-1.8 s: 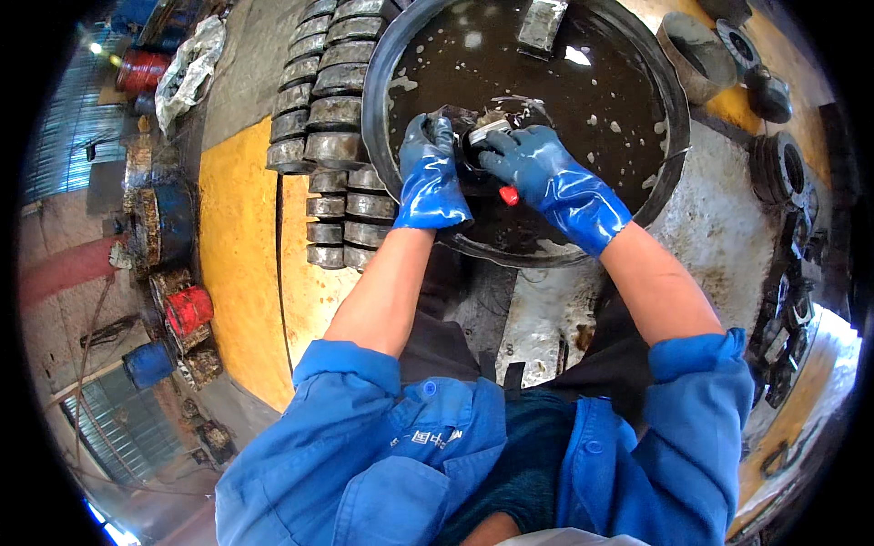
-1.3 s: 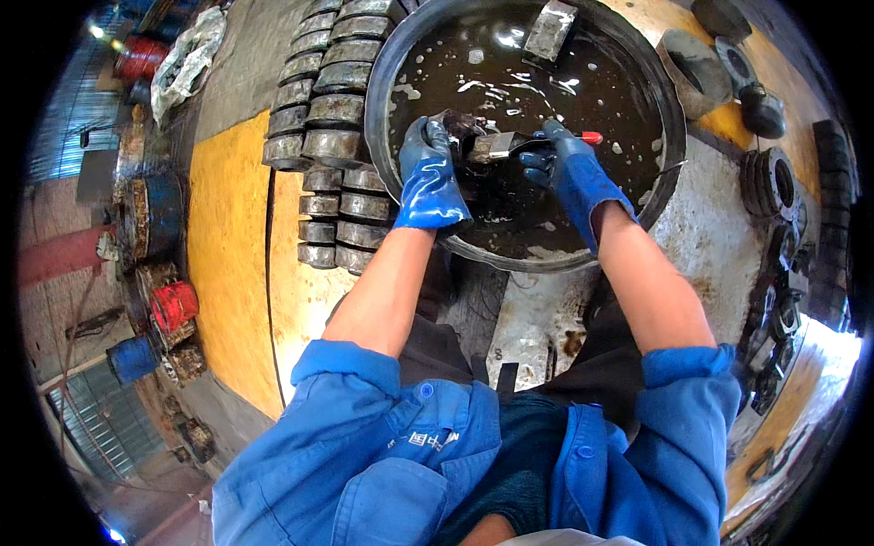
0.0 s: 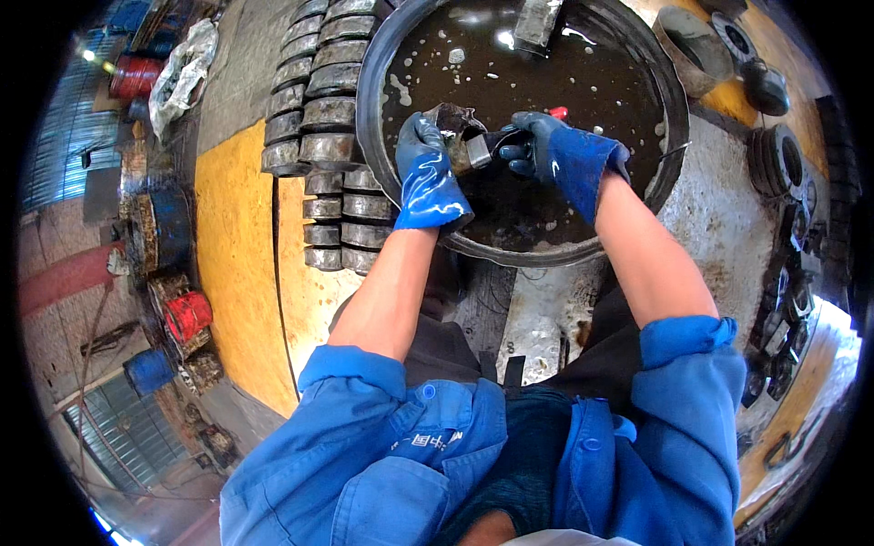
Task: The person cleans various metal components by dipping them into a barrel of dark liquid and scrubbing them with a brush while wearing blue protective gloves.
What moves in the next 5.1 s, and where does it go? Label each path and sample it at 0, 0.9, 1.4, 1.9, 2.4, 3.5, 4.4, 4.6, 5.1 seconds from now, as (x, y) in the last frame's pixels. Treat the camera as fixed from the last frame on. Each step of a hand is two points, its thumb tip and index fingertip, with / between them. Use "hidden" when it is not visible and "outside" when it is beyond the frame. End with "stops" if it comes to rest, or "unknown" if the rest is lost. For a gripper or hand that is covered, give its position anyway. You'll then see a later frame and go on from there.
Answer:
paintbrush with red-tipped black handle: (500, 139) (518, 143) (498, 142) (529, 146) (528, 150) (536, 118) (517, 117) (516, 122) (502, 142)
dark square metal bearing housing: (456, 136) (472, 144) (469, 126) (465, 126) (466, 120) (466, 125) (460, 122) (462, 122) (468, 121)
right hand: (512, 117)/(505, 129) (501, 154)/(502, 147) (510, 168)/(489, 158) (513, 161)/(505, 152) (515, 157)/(504, 144) (549, 96)/(535, 104) (545, 103)/(536, 109) (530, 104)/(523, 113) (495, 137)/(478, 126)

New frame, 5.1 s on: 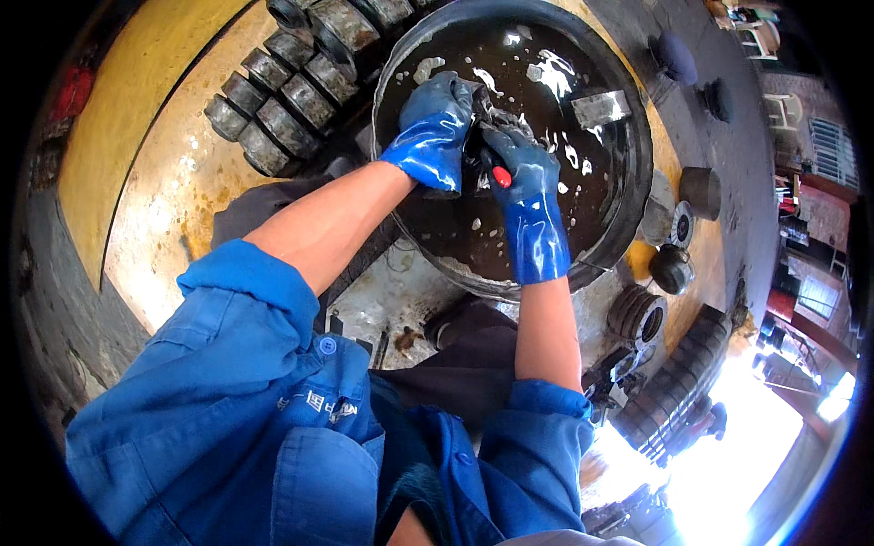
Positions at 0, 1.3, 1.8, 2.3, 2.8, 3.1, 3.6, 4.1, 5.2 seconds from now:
paintbrush with red-tipped black handle: (494, 161) (488, 156) (525, 128) (516, 120) (488, 165) (504, 174) (538, 173) (538, 188) (516, 215)
dark square metal bearing housing: (481, 120) (446, 121) (472, 133) (469, 128) (481, 127) (494, 138) (500, 133) (491, 117) (502, 137)
left hand: (464, 86)/(454, 77) (459, 76)/(450, 72) (479, 90)/(476, 99) (465, 83)/(465, 96) (485, 98)/(491, 101) (525, 140)/(526, 129) (509, 138)/(510, 144) (454, 138)/(459, 124) (468, 150)/(469, 132)
right hand: (492, 153)/(491, 134) (475, 153)/(474, 164) (538, 116)/(526, 120) (512, 116)/(509, 112) (480, 167)/(485, 145) (493, 174)/(500, 157) (535, 166)/(536, 163) (534, 174)/(536, 169) (516, 215)/(533, 200)

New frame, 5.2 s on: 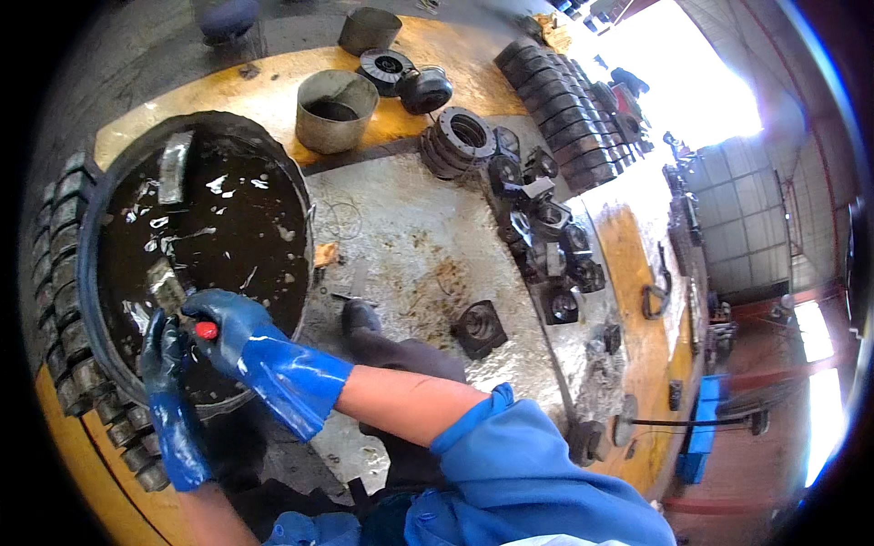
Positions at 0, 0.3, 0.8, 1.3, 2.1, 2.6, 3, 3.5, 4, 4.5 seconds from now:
paintbrush with red-tipped black handle: (199, 328) (194, 333) (225, 278) (224, 303) (213, 289) (227, 246) (217, 243) (243, 276) (242, 252) (235, 272)
dark square metal bearing housing: (169, 289) (170, 287) (170, 295) (170, 295) (170, 295) (170, 295) (182, 295) (183, 291) (194, 308) (184, 298)
left hand: (167, 331)/(164, 315) (177, 331)/(165, 314) (186, 317)/(198, 305) (173, 297)/(192, 287) (160, 296)/(168, 297) (139, 296)/(144, 288) (165, 286)/(182, 278) (170, 288)/(187, 283) (178, 302)/(188, 312) (174, 316)/(162, 283)
right hand: (199, 327)/(190, 306) (188, 347)/(183, 327) (243, 246)/(228, 259) (233, 264)/(223, 276) (246, 283)/(241, 290) (220, 221)/(218, 229) (213, 222)/(210, 232) (227, 262)/(233, 276) (234, 231)/(233, 242) (231, 238)/(224, 245)

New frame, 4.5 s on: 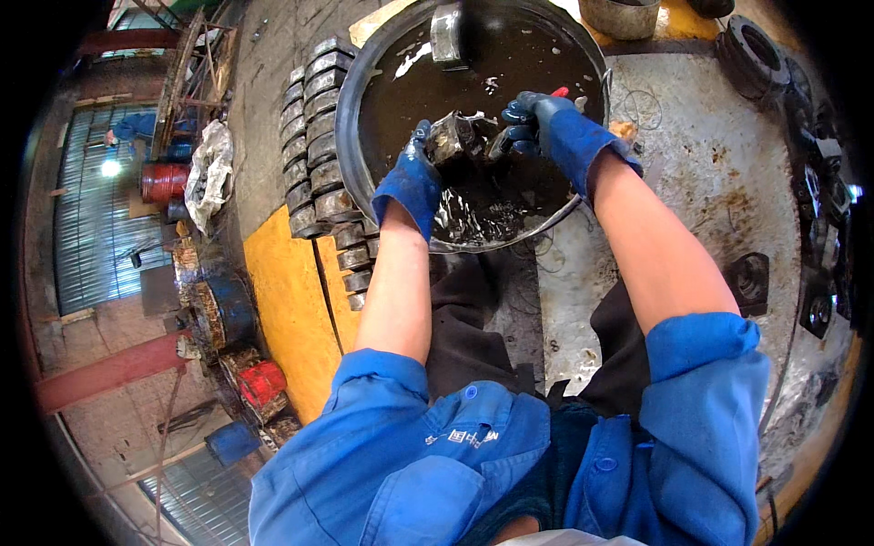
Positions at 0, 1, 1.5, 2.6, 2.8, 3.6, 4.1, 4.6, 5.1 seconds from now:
paintbrush with red-tipped black handle: (519, 128) (503, 138) (499, 171) (473, 179) (467, 164) (472, 166) (487, 144) (474, 144) (493, 116)
dark square metal bearing housing: (457, 143) (449, 129) (468, 144) (441, 162) (441, 159) (440, 160) (434, 165) hidden hidden
left hand: (443, 159)/(435, 130) (441, 131)/(458, 121) (447, 148)/(458, 150) (404, 153)/(418, 153) (404, 147)/(421, 149) (396, 148)/(420, 151) (387, 153)/(414, 155) unknown
right hand: (516, 96)/(509, 101) (496, 130)/(495, 138) (496, 188)/(503, 187) (482, 208)/(474, 205) (476, 201)/(471, 196) (491, 196)/(474, 192) (509, 111)/(500, 122) (487, 111)/(477, 124) (480, 119)/(478, 115)

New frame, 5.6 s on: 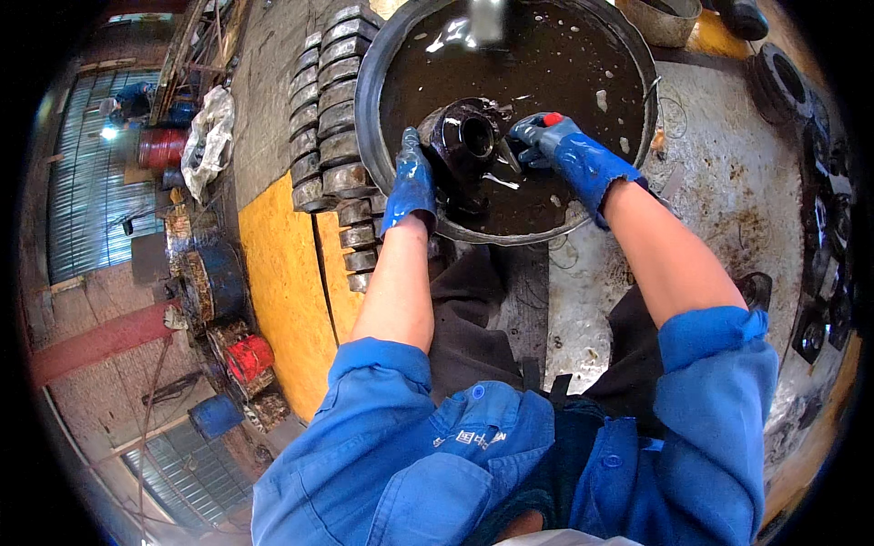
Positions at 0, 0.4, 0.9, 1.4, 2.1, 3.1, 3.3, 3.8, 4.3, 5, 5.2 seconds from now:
paintbrush with red-tipped black handle: (526, 141) (504, 136) (504, 137) (511, 111) (521, 123) (541, 123) (533, 111) (461, 131) (542, 128) (570, 51) (563, 46)
dark square metal bearing housing: hidden hidden (462, 141) (459, 143) (455, 149) (474, 153) (474, 153) (460, 167) (472, 151) (486, 148) (456, 152)
right hand: (513, 129)/(512, 131) (496, 153)/(485, 143) (513, 163)/(500, 159) (530, 90)/(522, 89) (514, 113)/(511, 114) (527, 105)/(527, 106) (519, 96)/(520, 97) (452, 116)/(455, 117) (534, 107)/(538, 112) (548, 53)/(554, 56) (549, 50)/(547, 49)

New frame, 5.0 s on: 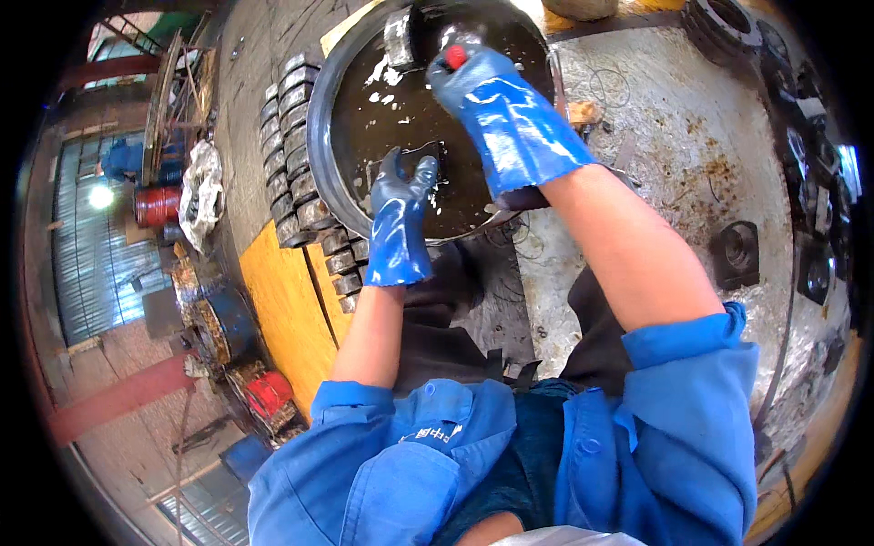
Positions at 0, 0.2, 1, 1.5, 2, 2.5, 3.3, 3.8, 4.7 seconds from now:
paintbrush with red-tipped black handle: (455, 57) (444, 56) (433, 31) (421, 26) (432, 35) (453, 82) (419, 154) (416, 159) (438, 160)
dark square metal bearing housing: (417, 161) (391, 171) hidden hidden (436, 141) (419, 166) (418, 151) (421, 152) (425, 155)
left hand: (430, 164)/(396, 155) (474, 163)/(458, 133) (484, 172)/(480, 153) (463, 194)/(461, 169) (449, 179)/(446, 139) (419, 201)/(392, 161) (418, 185)/(399, 138) stops
right hand: (431, 67)/(445, 66) (428, 65)/(434, 62) (424, 43)/(434, 43) (419, 45)/(429, 37) (427, 61)/(432, 51) (427, 82)/(438, 82) (427, 155)/(406, 156) (441, 156)/(418, 158) (445, 159)/(427, 158)

